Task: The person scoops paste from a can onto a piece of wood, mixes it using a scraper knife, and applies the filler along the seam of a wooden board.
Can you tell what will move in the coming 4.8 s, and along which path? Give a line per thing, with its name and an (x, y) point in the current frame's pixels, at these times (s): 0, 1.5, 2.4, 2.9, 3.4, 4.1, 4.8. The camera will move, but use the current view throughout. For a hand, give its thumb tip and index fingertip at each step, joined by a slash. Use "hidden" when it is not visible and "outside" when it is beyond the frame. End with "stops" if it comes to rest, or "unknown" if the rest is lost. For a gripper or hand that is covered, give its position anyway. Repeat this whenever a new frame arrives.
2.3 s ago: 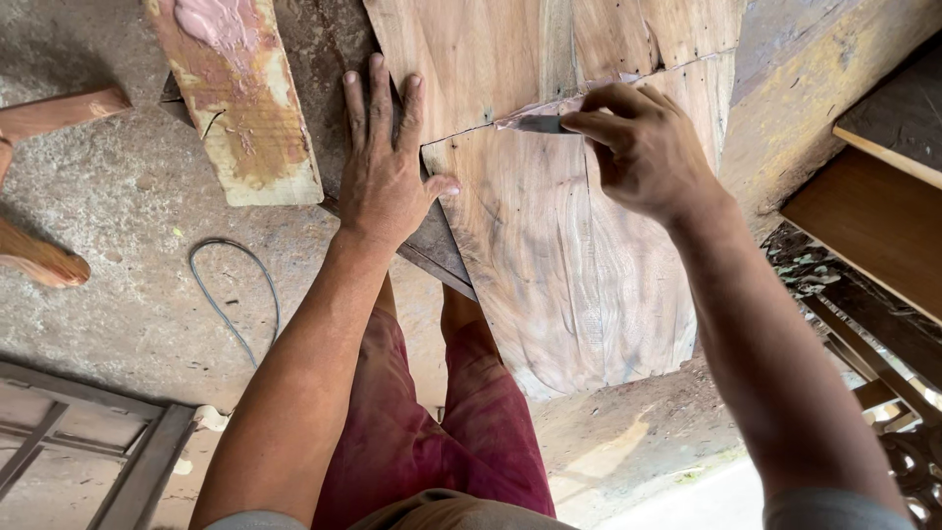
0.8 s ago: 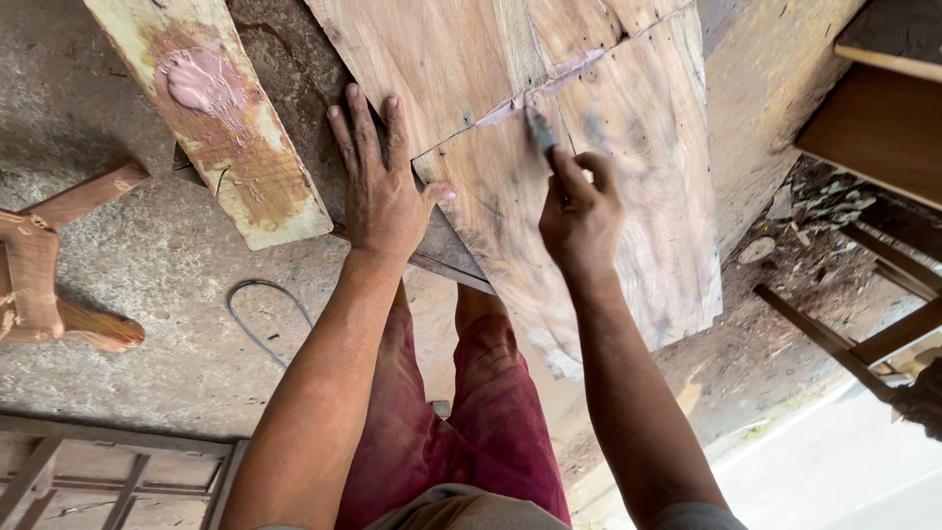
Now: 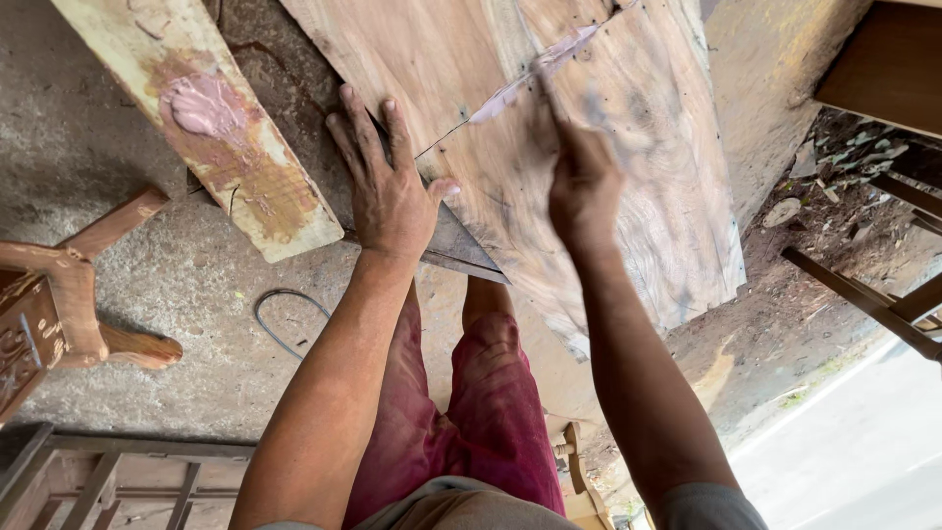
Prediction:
metal scraper knife: (552, 97) (636, 40) (673, 3) outside outside (651, 27) (672, 22)
right hand: (558, 155)/(551, 130) (672, 52)/(657, 45) (714, 8)/(686, 9) outside outside (700, 48)/(676, 26) (715, 38)/(686, 22)

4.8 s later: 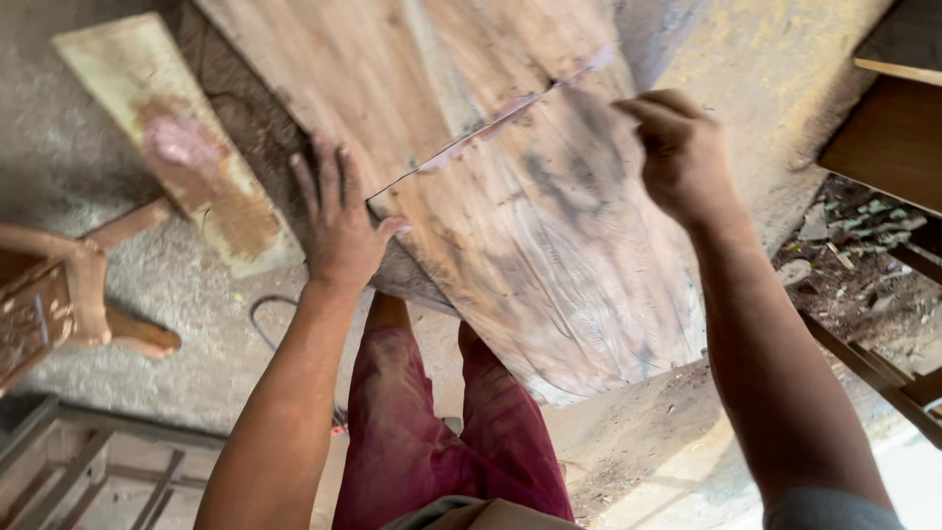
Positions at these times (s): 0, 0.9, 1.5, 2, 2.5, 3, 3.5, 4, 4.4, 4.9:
metal scraper knife: (606, 103) (179, 148) (253, 149) (405, 189) (437, 178) (444, 184) (452, 177) (447, 185) (448, 191) (427, 200)
right hand: (646, 121)/(619, 104) (225, 149)/(191, 150) (293, 146)/(264, 146) (450, 184)/(420, 189) (476, 181)/(455, 180) (484, 185)/(454, 185) (491, 176)/(460, 178) (481, 185)/(458, 180) (476, 189)/(461, 186) (465, 193)/(440, 196)

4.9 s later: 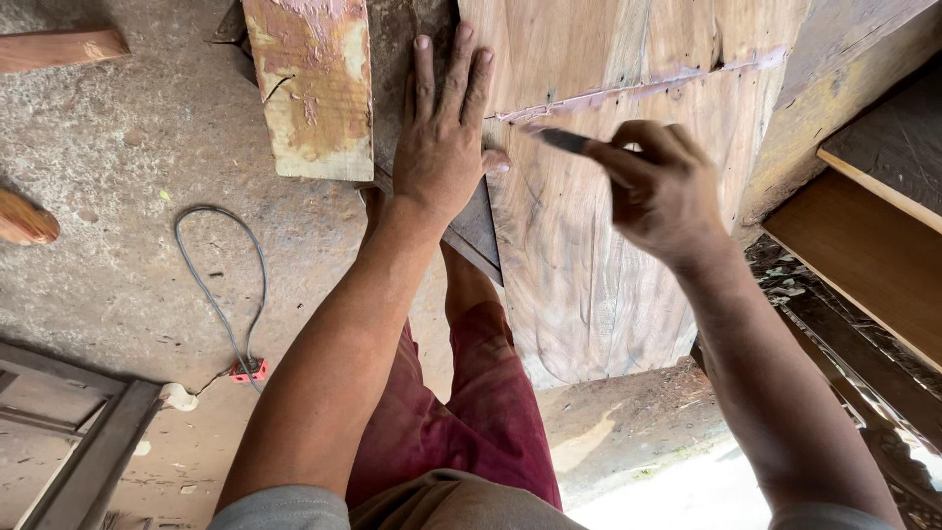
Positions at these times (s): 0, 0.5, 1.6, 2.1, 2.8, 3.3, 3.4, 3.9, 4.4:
metal scraper knife: (567, 141) (570, 131) (591, 148) (553, 165) (519, 124) (529, 139) (529, 133) stops
left hand: (510, 165)/(484, 45) (508, 160)/(484, 40) (499, 181)/(488, 47) stops
right hand: (617, 146)/(587, 140) (621, 138)/(588, 134) (589, 201)/(589, 166) (566, 203)/(563, 168) (578, 140)/(547, 128) (592, 153)/(557, 145) (583, 151)/(552, 144) (584, 145)/(553, 133) (578, 151)/(554, 137)

